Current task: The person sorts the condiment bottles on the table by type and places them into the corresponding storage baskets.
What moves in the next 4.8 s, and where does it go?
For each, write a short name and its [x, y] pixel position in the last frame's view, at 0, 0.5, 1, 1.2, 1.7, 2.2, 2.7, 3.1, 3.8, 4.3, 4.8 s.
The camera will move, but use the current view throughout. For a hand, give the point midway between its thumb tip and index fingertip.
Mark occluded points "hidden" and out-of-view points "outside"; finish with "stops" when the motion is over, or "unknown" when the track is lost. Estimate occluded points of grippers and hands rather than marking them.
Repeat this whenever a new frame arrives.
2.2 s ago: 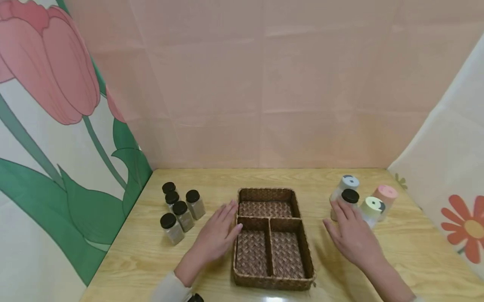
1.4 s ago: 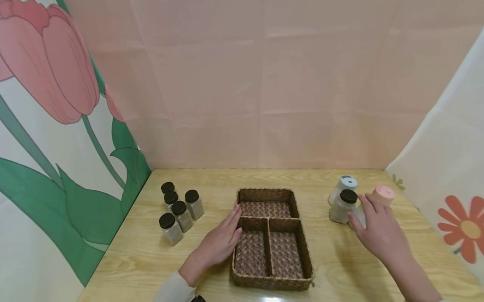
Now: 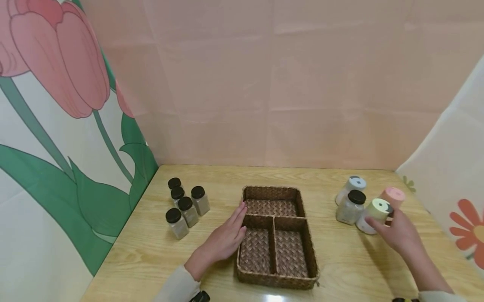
shaker bottle with pale green lid: [374, 215] [374, 215] [378, 215] [380, 213] [374, 212] [350, 205] [328, 197] [317, 194] [303, 193] [293, 193] [282, 193]
right hand: [386, 214] [382, 215] [388, 219] [390, 218] [382, 214] [358, 207] [339, 198] [327, 196] [315, 194] [304, 194] [292, 193]

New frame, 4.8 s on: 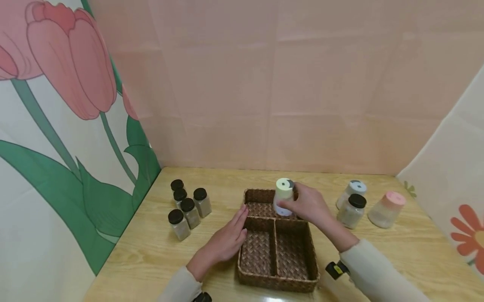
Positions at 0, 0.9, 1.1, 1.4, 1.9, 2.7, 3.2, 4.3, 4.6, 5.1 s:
shaker bottle with pale green lid: [284, 195] [264, 198] [262, 199] [257, 201] [254, 202] stops
right hand: [293, 195] [275, 199] [272, 201] [270, 204] [265, 204] [262, 207] [264, 207] [282, 194] [287, 195] [299, 194]

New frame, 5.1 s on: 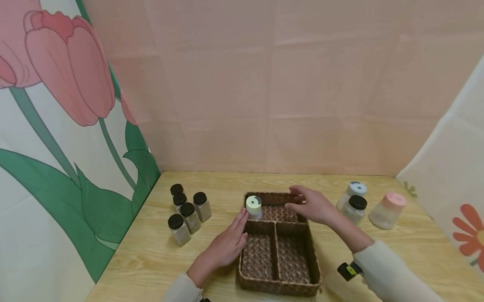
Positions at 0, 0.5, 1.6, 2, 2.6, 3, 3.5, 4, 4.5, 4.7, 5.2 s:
right hand: [300, 196] [311, 197] [335, 203] [343, 207] [363, 211] [373, 212] [377, 206] [369, 206] [365, 208] stops

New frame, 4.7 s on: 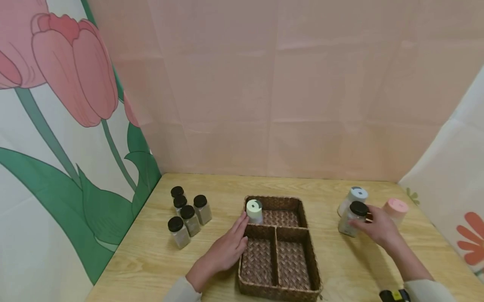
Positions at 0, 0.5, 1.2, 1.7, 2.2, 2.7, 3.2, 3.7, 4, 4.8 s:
large glass jar with black lid: [353, 218] [351, 219] [351, 216] [348, 218] [340, 223] [333, 230] [324, 238] [315, 245] [311, 252] [305, 261]
right hand: [364, 216] [365, 215] [365, 214] [361, 215] [353, 219] [344, 225] [333, 233] [324, 239] [319, 245] [313, 253]

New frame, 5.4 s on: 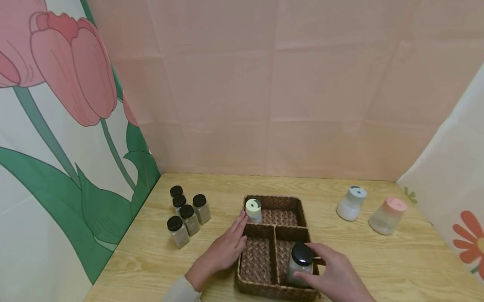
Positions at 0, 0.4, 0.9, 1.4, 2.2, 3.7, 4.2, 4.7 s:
large glass jar with black lid: [300, 264] [299, 267] [298, 267] [296, 269] [295, 271] stops
right hand: [310, 259] [306, 263] [303, 266] [301, 268] [301, 272] [334, 231] [348, 225] [361, 222]

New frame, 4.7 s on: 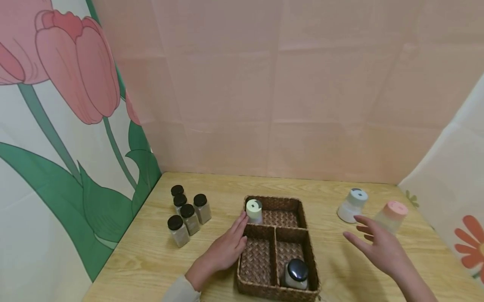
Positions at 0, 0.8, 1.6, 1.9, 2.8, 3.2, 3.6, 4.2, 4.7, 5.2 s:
right hand: [362, 225] [380, 224] [397, 225] [406, 223] [407, 213] [408, 212] [407, 212] [409, 212] [406, 209] [398, 207]

